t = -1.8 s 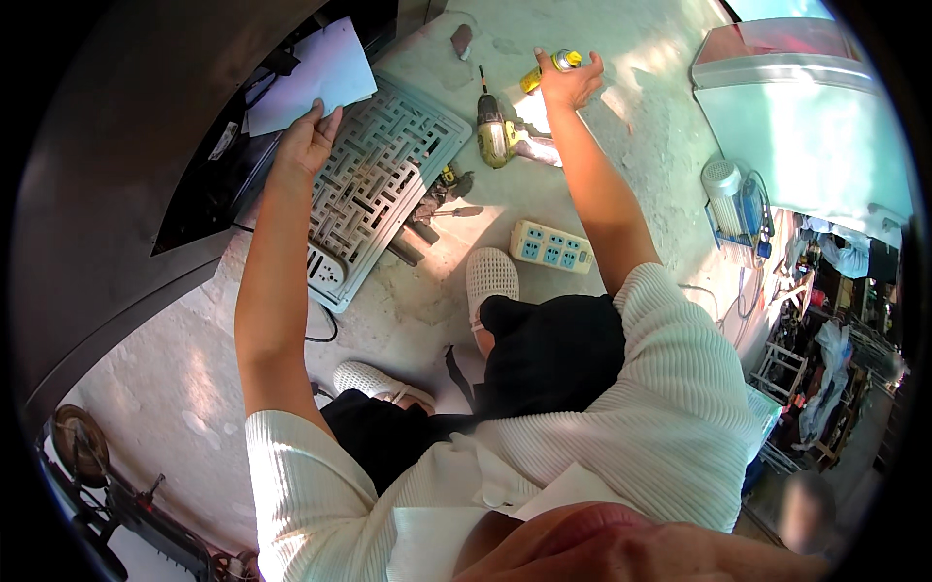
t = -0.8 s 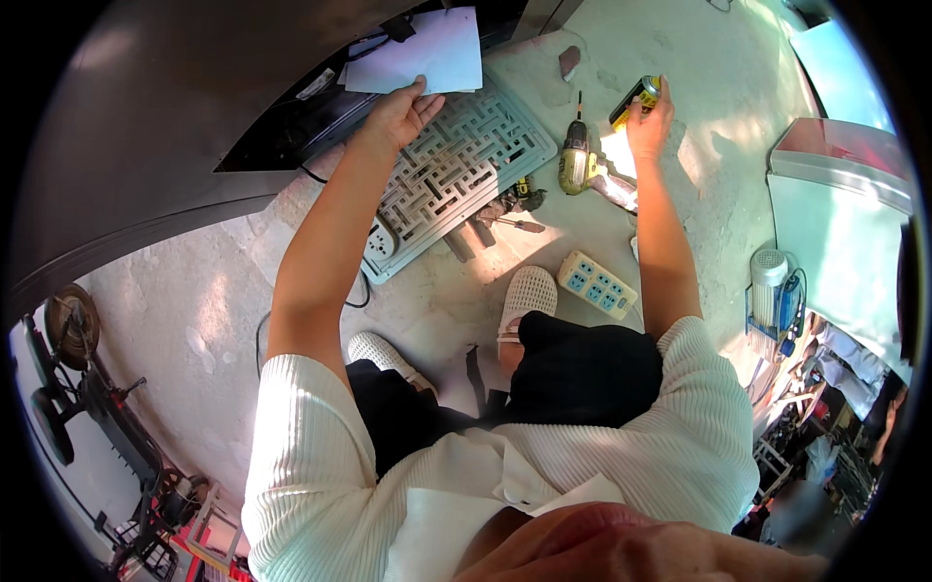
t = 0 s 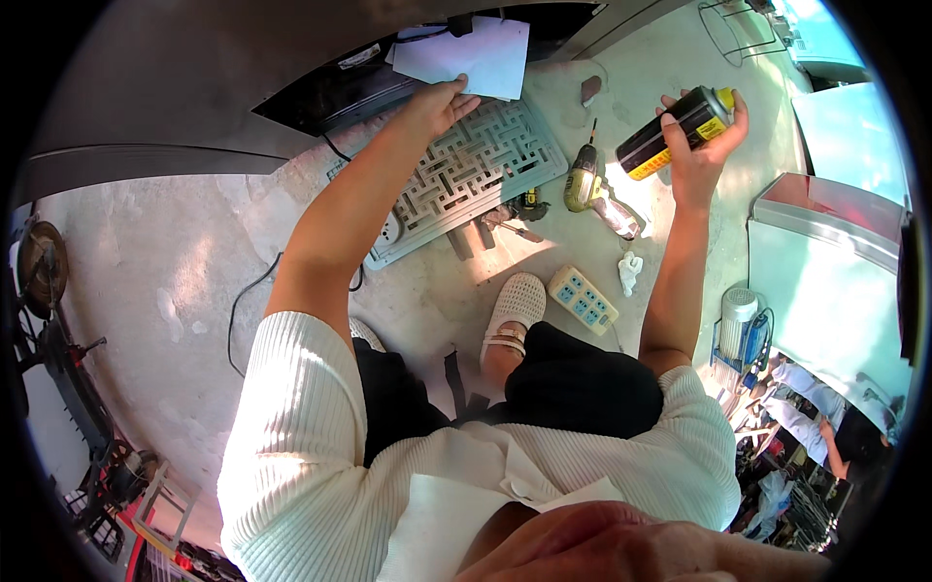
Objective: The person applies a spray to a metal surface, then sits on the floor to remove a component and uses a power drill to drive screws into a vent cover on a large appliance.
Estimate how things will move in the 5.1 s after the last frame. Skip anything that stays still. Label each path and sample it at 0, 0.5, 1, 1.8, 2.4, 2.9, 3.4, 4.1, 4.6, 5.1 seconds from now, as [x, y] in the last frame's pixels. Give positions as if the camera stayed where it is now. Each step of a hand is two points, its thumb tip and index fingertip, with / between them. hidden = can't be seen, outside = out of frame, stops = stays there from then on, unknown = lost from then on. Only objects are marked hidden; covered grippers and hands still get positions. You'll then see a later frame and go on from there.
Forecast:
white folded paper sheet: [469, 58] [487, 54] [467, 48] [452, 52] [447, 53] [451, 55] [451, 56] [450, 54] [515, 43] [447, 56]
black and yellow spray can: [671, 132] [546, 148] [456, 95] [464, 80] [459, 82] [459, 81] [448, 78] [460, 81] [445, 85] [455, 86]
left hand: [468, 76]/[468, 79] [486, 71]/[484, 76] [488, 68]/[492, 63] [466, 76]/[477, 74] stops
right hand: [666, 119]/[721, 93] [532, 134]/[543, 85] [441, 79]/[461, 38] [442, 66]/[460, 29] [437, 69]/[453, 29] [438, 62]/[457, 22] [429, 54]/[451, 9] [438, 57]/[466, 18] [426, 68]/[434, 22] [431, 69]/[448, 26]

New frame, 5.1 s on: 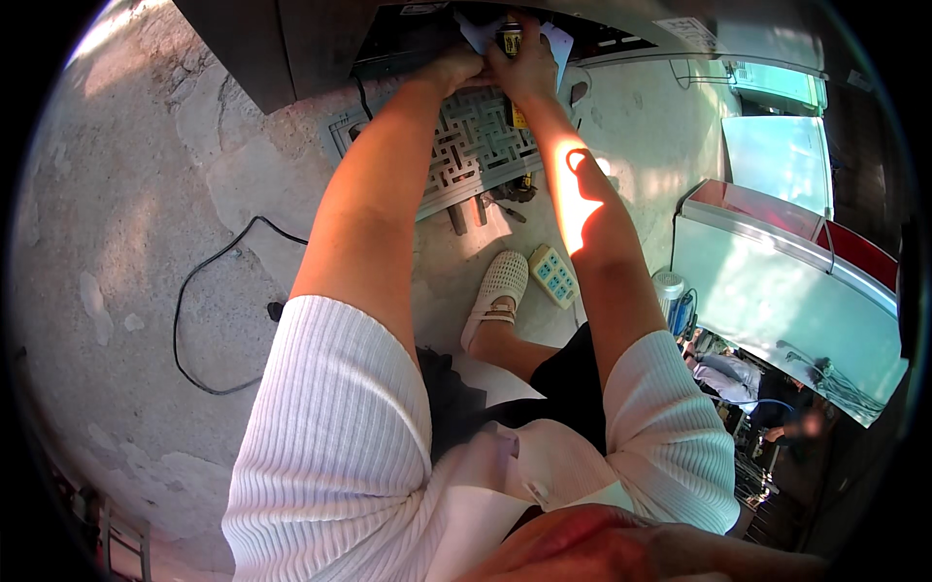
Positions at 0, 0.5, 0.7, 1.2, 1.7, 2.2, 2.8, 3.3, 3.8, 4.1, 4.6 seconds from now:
white folded paper sheet: [482, 35] [487, 38] [477, 35] [511, 41] [521, 47] [514, 40] [529, 37] [527, 38] [533, 37] [533, 40] [515, 40]
black and yellow spray can: [513, 67] [516, 72] [513, 58] [548, 96] [616, 168] stops
left hand: [495, 59]/[498, 56] [499, 58]/[498, 56] [497, 58]/[494, 57] [491, 58]/[491, 55] [479, 51]/[481, 52] [482, 52]/[487, 53] [490, 27]/[489, 19] [478, 27]/[482, 17] [485, 24]/[491, 11] [486, 20]/[497, 2] [461, 17]/[470, 4]
right hand: [486, 43]/[516, 11] [493, 46]/[526, 17] [495, 30]/[528, 1] [538, 73]/[586, 47] [612, 148]/[627, 158] [577, 70]/[571, 72] [545, 56]/[540, 45] [550, 55]/[543, 45] [555, 55]/[544, 44] [549, 52]/[542, 41] [531, 54]/[528, 37]

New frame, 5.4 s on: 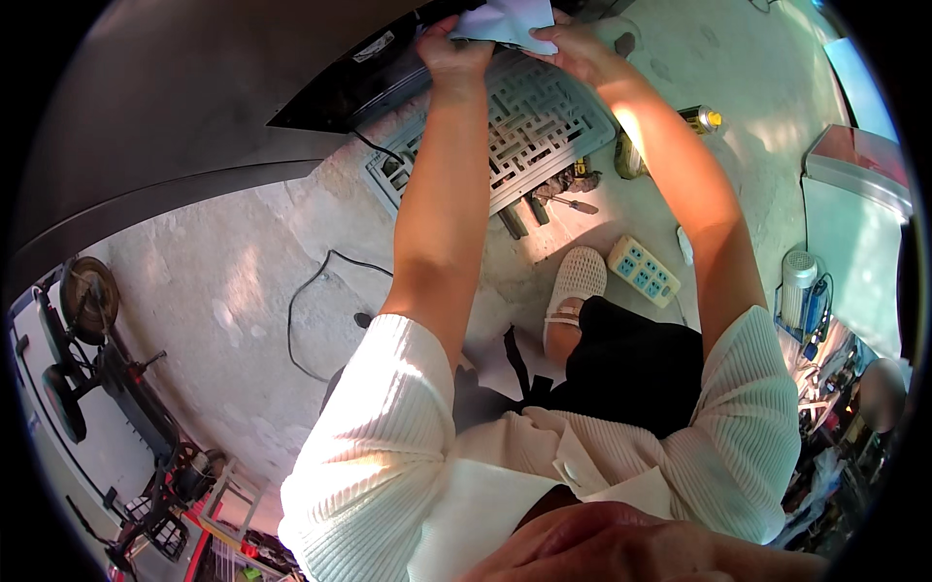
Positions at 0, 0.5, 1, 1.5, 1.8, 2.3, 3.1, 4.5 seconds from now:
white folded paper sheet: [510, 22] [544, 52] [526, 135] [503, 160] [495, 195] [441, 147] [407, 101] [392, 112]
black and yellow spray can: [695, 121] [695, 121] [695, 121] [695, 121] [695, 121] [695, 121] [695, 121] [417, 109]
left hand: [453, 18]/outside [524, 64]/[529, 55] [505, 149]/[505, 133] [485, 184]/[487, 169] [485, 219]/[484, 195] [430, 170]/[432, 163] [408, 127]/[400, 117] [402, 130]/[399, 123]
right hand: [542, 30]/outside [591, 75]/[585, 55] [579, 142]/[571, 134] [587, 150]/[556, 156] [547, 207]/[533, 193] [572, 159]/[569, 154] [592, 167]/[586, 159] [417, 123]/[392, 80]

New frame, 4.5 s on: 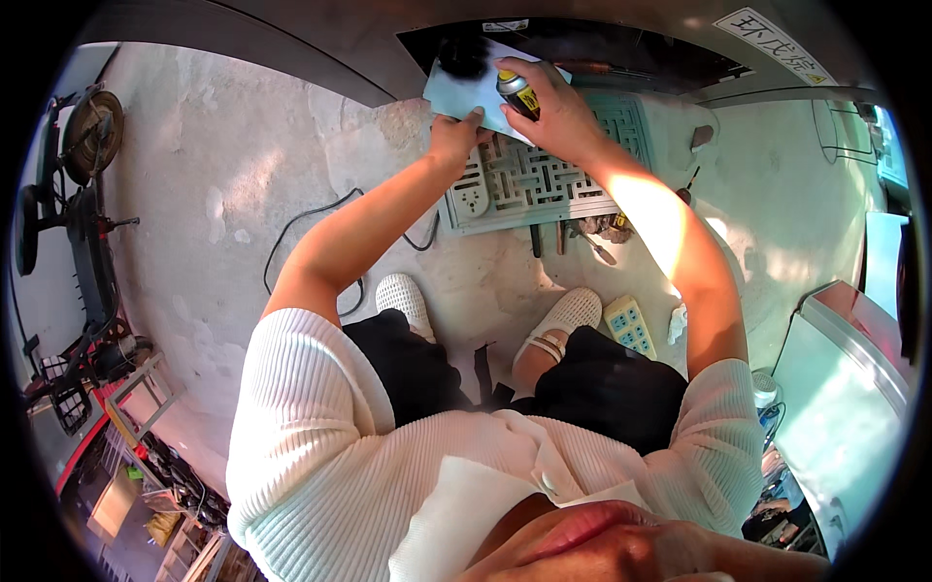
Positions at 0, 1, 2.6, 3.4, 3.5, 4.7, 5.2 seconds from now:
black and yellow spray can: [521, 99] [489, 58] [513, 109] [493, 72] [494, 72] [494, 76] [505, 84]
right hand: [508, 111]/[509, 62] [488, 64]/[487, 22] [495, 117]/[502, 68] [479, 65]/[484, 18] [480, 65]/[485, 18] [481, 72]/[484, 27] [492, 78]/[494, 30]

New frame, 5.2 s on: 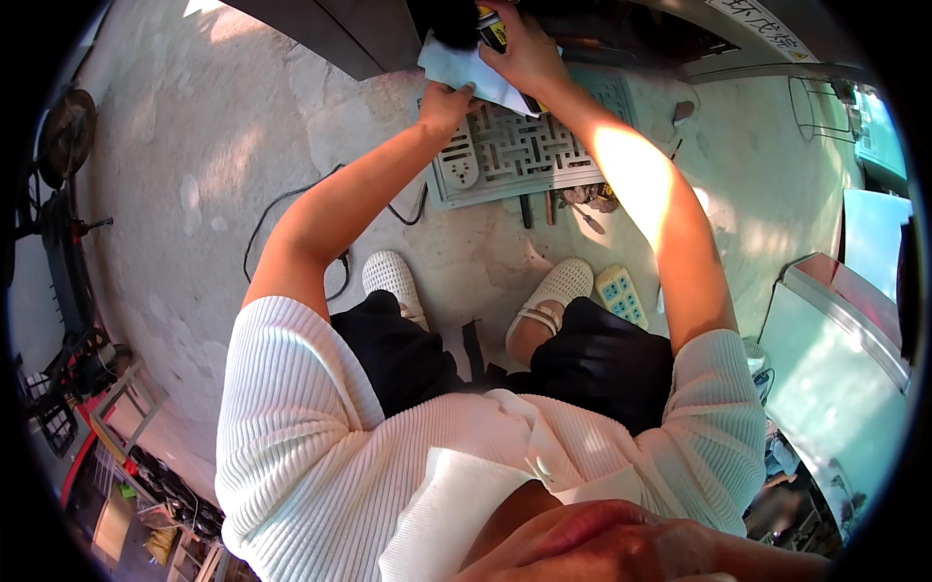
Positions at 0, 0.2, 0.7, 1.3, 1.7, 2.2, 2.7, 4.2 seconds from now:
white folded paper sheet: [475, 73] [471, 70] [487, 60] [492, 59] [496, 55] [507, 52] [502, 56] [502, 59]
black and yellow spray can: [504, 51] [499, 48] [707, 148] [717, 192] stops
left hand: [473, 84]/[473, 80] [472, 83]/[472, 77] [465, 84]/[462, 69] [471, 86]/[471, 73] [475, 82]/[475, 68] [475, 40]/[478, 40] [483, 37]/[456, 11] [481, 47]/[463, 29]
right hand: [487, 47]/[492, 1] [485, 52]/[485, 9] [702, 131]/[737, 124] [725, 182]/[752, 193] [560, 72]/[550, 83] [533, 69]/[529, 60] [520, 75]/[522, 61] [522, 78]/[518, 67]

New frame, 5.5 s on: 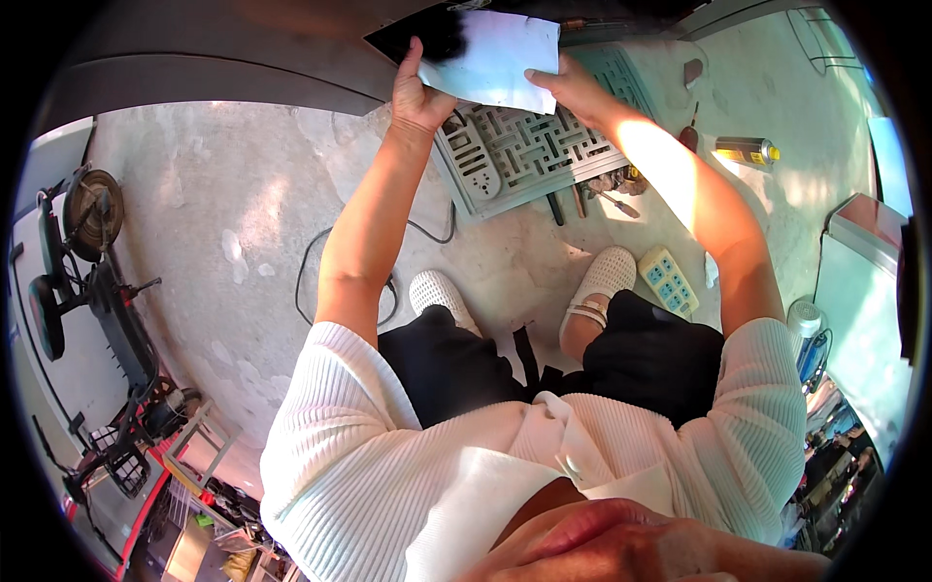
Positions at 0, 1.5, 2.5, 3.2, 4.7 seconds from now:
white folded paper sheet: [489, 60] [496, 78] [574, 163] [701, 196] [756, 255]
left hand: [416, 39]/[445, 30] [467, 69]/[445, 49] [537, 204]/[539, 194] [546, 307]/[556, 292] [475, 198]/[473, 189]
right hand: [525, 75]/[520, 58] [522, 93]/[514, 80] [617, 194]/[605, 185] [696, 245]/[693, 233] [648, 142]/[645, 144]

